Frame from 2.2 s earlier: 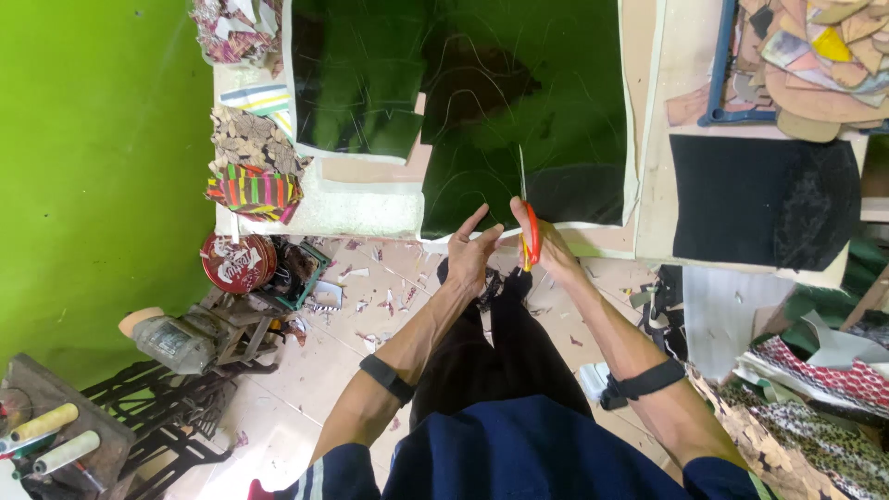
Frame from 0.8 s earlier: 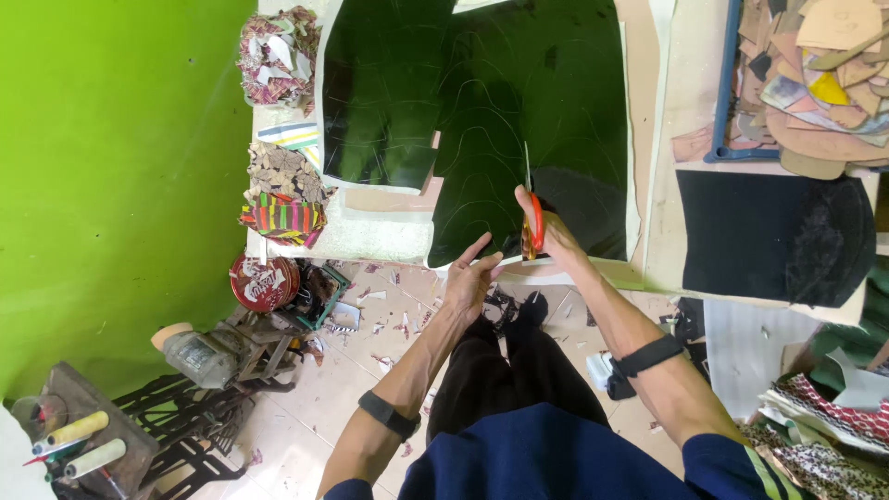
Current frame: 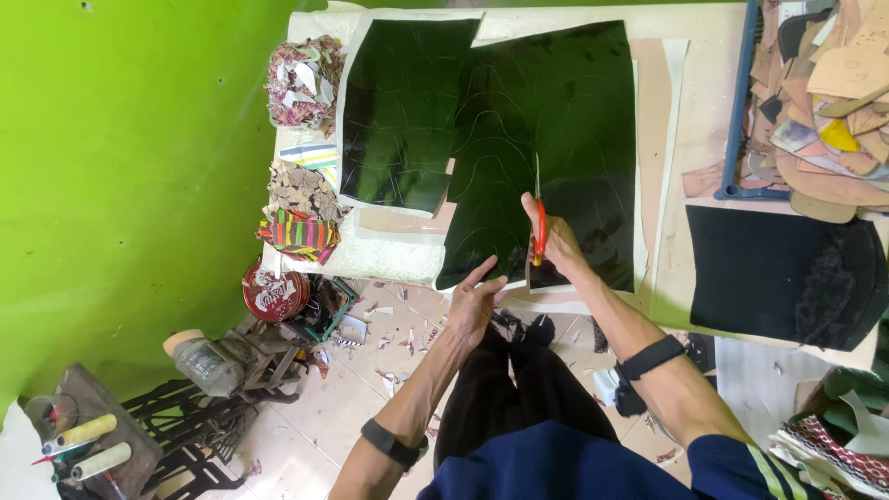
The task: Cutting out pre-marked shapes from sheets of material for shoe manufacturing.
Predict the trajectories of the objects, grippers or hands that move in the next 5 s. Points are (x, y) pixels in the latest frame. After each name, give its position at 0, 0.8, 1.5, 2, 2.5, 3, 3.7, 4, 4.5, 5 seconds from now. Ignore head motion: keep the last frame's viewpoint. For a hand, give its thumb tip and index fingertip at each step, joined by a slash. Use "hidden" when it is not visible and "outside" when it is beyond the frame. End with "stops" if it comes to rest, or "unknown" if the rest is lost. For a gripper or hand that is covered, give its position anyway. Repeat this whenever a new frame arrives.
red and yellow handled scissors: (539, 215) (530, 182) (527, 149) (525, 138) (529, 119) (531, 102) (523, 78) (527, 64) (537, 54) (589, 11)
glossy black sheet with curved markings: (493, 160) (486, 146) (475, 146) (470, 143) (474, 143) (474, 147) (467, 151) (473, 160) (490, 176) (541, 143)
left hand: (500, 281)/(496, 258) (485, 272)/(483, 249) (473, 267)/(473, 242) (470, 269)/(468, 242) (470, 269)/(469, 241) (462, 271)/(462, 242) (451, 290)/(454, 257) (450, 299)/(456, 266) (462, 303)/(467, 269) (551, 308)/(541, 255)
right hand: (531, 198)/(534, 242) (520, 163)/(527, 207) (518, 130)/(520, 173) (513, 117)/(521, 160) (518, 94)/(524, 142) (523, 79)/(523, 128) (508, 58)/(520, 106) (513, 41)/(526, 91) (511, 90)/(530, 81) (562, 65)/(584, 24)

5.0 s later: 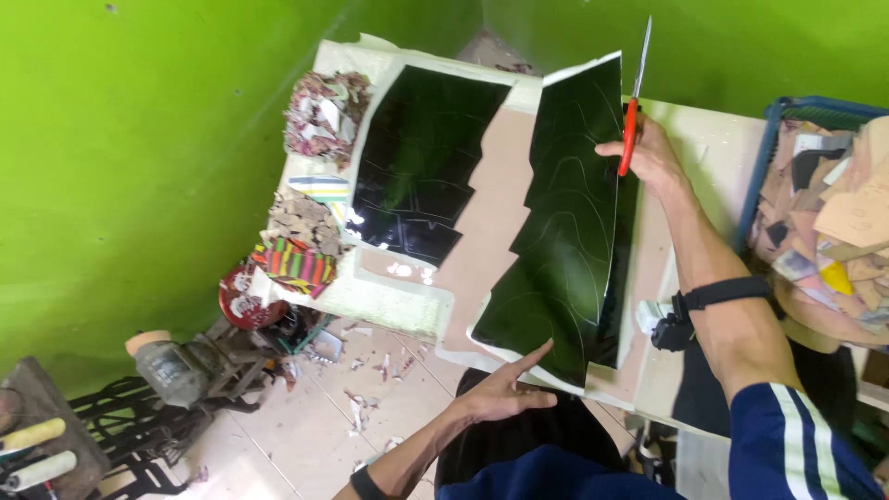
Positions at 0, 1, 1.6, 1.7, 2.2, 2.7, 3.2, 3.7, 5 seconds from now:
red and yellow handled scissors: (633, 108) (662, 186) (640, 163) (640, 150) (576, 100) (485, 46) (554, 155) (688, 282) hidden
glossy black sheet with curved markings: (567, 229) (635, 235) (637, 264) (630, 271) (529, 278) (369, 141) (407, 122) (422, 126) (361, 255)
left hand: (553, 405)/(549, 342) (559, 333)/(536, 309) (565, 332)/(540, 325) (561, 323)/(546, 327) (483, 312)/(490, 289) (370, 244)/(363, 212) (367, 214)/(357, 197) (372, 203)/(367, 199) (464, 289)/(468, 267)
right hand: (598, 154)/(625, 117) (642, 209)/(676, 194) (618, 203)/(634, 191) (611, 197)/(627, 185) (538, 139)/(543, 133) (450, 85)/(471, 64) (542, 172)/(564, 171) (654, 276)/(699, 295) unknown

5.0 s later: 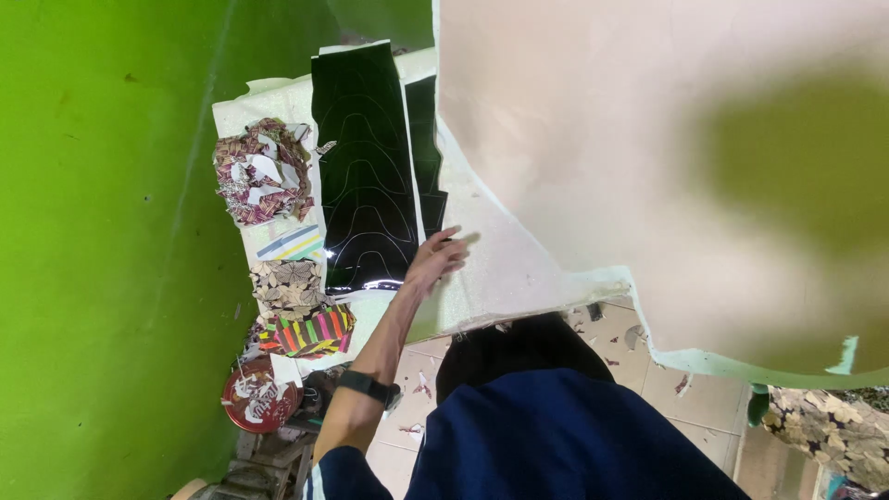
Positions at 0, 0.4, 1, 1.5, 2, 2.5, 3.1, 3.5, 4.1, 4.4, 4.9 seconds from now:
red and yellow handled scissors: hidden hidden hidden (634, 147) (545, 308) (531, 352) (528, 322) (528, 308) (517, 307) (510, 297) (504, 284)
large beige sheet with white border: hidden hidden (591, 155) (493, 196) (510, 200) (511, 206) (522, 205) (518, 201) (509, 199) (504, 201) (502, 196)
left hand: (463, 246)/(454, 229) (502, 197)/(503, 211) (412, 231)/(407, 213) (372, 261)/(364, 250) (427, 292)/(435, 287) (484, 262)/(493, 260) (483, 264)/(489, 264) (481, 265)/(488, 267) (476, 268)/(481, 267) (474, 274)/(479, 273) (471, 276)/(476, 274)

